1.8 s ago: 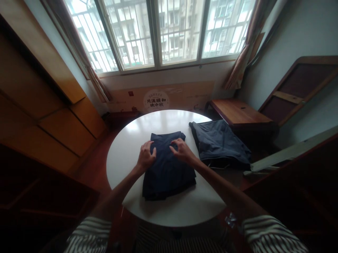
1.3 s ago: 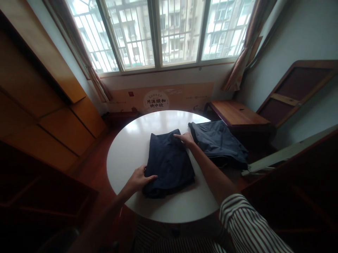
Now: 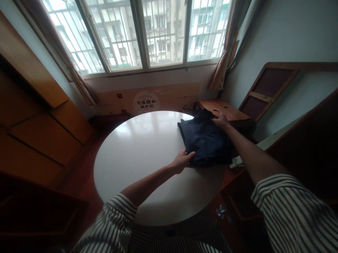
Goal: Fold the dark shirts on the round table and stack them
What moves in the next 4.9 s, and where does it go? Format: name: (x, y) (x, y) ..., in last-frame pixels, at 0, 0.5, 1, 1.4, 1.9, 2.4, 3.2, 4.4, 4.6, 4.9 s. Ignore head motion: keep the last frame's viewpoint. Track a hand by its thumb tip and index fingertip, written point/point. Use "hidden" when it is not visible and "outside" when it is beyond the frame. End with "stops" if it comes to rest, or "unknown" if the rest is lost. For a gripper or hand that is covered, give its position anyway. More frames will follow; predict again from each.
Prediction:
left hand: (198, 152)/(196, 151) (200, 148)/(201, 143) (200, 163)/(205, 152) (200, 165)/(202, 155) (173, 171)/(182, 169) (147, 156)/(151, 155) (152, 163)/(153, 151) (153, 175)/(152, 151) stops
right hand: (209, 119)/(212, 111) (187, 129)/(186, 124) (181, 127)/(183, 123) (176, 129)/(177, 125) (159, 140)/(156, 133) unknown

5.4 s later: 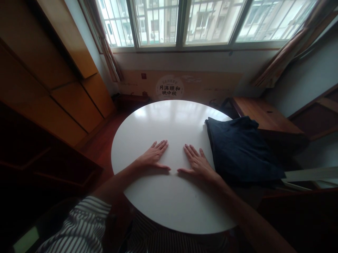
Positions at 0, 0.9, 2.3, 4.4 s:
navy blue shirt: (241, 150) (241, 150) (246, 152) (164, 153)
left hand: (169, 171)/(171, 145) (170, 168)/(169, 144) (168, 154)/(158, 161) (164, 147)/(164, 136)
right hand: (179, 168)/(182, 147) (178, 167)/(182, 147) (237, 159)/(230, 158) (209, 149)/(203, 147)

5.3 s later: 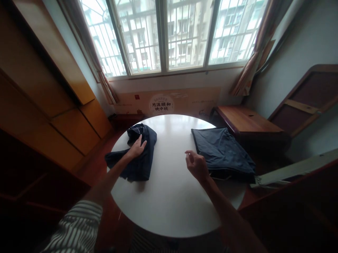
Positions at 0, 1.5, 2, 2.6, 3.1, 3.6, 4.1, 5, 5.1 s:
navy blue shirt: (138, 155) (151, 161) stops
grey shirt: (222, 153) (164, 166) (162, 152) (145, 136) stops
black shirt: hidden (219, 153) (219, 153) (219, 153) (219, 152) (195, 166) (165, 183) (158, 120) (157, 131)
left hand: (149, 142)/(145, 138) (165, 150)/(166, 142) (152, 121)/(152, 123) (137, 151)/(136, 153) (148, 150)/(146, 156) (162, 143)/(161, 148) (183, 168)/(175, 164) (119, 121)/(126, 126) (128, 139)/(130, 145)
right hand: (187, 155)/(185, 154) (173, 168)/(176, 178) (188, 160)/(186, 169) (201, 156)/(209, 157) (207, 157)/(204, 162) unknown

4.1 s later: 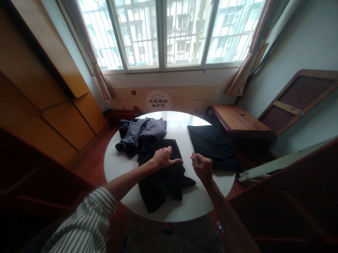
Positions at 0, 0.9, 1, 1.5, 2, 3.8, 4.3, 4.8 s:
navy blue shirt: (124, 129) (124, 129) (124, 129) (124, 129) (124, 129) (124, 129) (146, 152) hidden
black shirt: (162, 174) (158, 114) (156, 124) (156, 131) (156, 131) hidden hidden hidden
black shirt with white tag: (214, 146) (214, 146) (214, 146) (213, 146) (192, 164) (154, 137) (148, 134) (147, 133)
left hand: (179, 161)/(171, 158) (117, 115)/(124, 120) (126, 133)/(128, 139) (131, 146)/(130, 154) (167, 144)/(163, 150) (136, 132)/(130, 127) unknown
right hand: (192, 154)/(191, 162) (192, 154)/(192, 163) (192, 155)/(192, 164) (205, 156)/(208, 157) (166, 177)/(160, 178) (169, 137)/(177, 125) (153, 133)/(160, 123) (155, 126)/(155, 126)

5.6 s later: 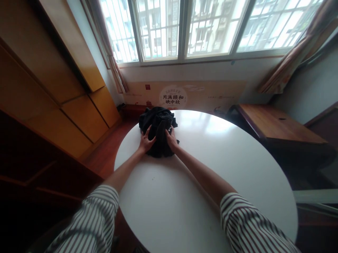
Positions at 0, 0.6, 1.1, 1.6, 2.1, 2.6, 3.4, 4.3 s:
black shirt with white tag: (158, 131) (158, 126) (153, 125) stops
left hand: (157, 136)/(151, 125) (153, 130)/(151, 122) (150, 127)/(148, 119) (166, 142)/(170, 138) (183, 180)/(181, 154) (183, 184)/(180, 155) (182, 183)/(181, 155) (174, 151)/(171, 157)
right hand: (166, 129)/(170, 124) (163, 131)/(172, 125) (151, 137)/(155, 130) (190, 161)/(197, 169) (200, 184)/(201, 156) (199, 185)/(199, 157) (199, 184)/(200, 156) (209, 166)/(213, 176)

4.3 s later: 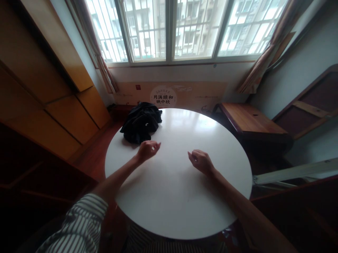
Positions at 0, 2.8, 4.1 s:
black shirt with white tag: (142, 122) (187, 162) (184, 170)
left hand: (160, 143)/(158, 149) (148, 108)/(149, 114) (161, 218)/(159, 214)
right hand: (189, 153)/(193, 161) (218, 97)/(219, 99) unknown

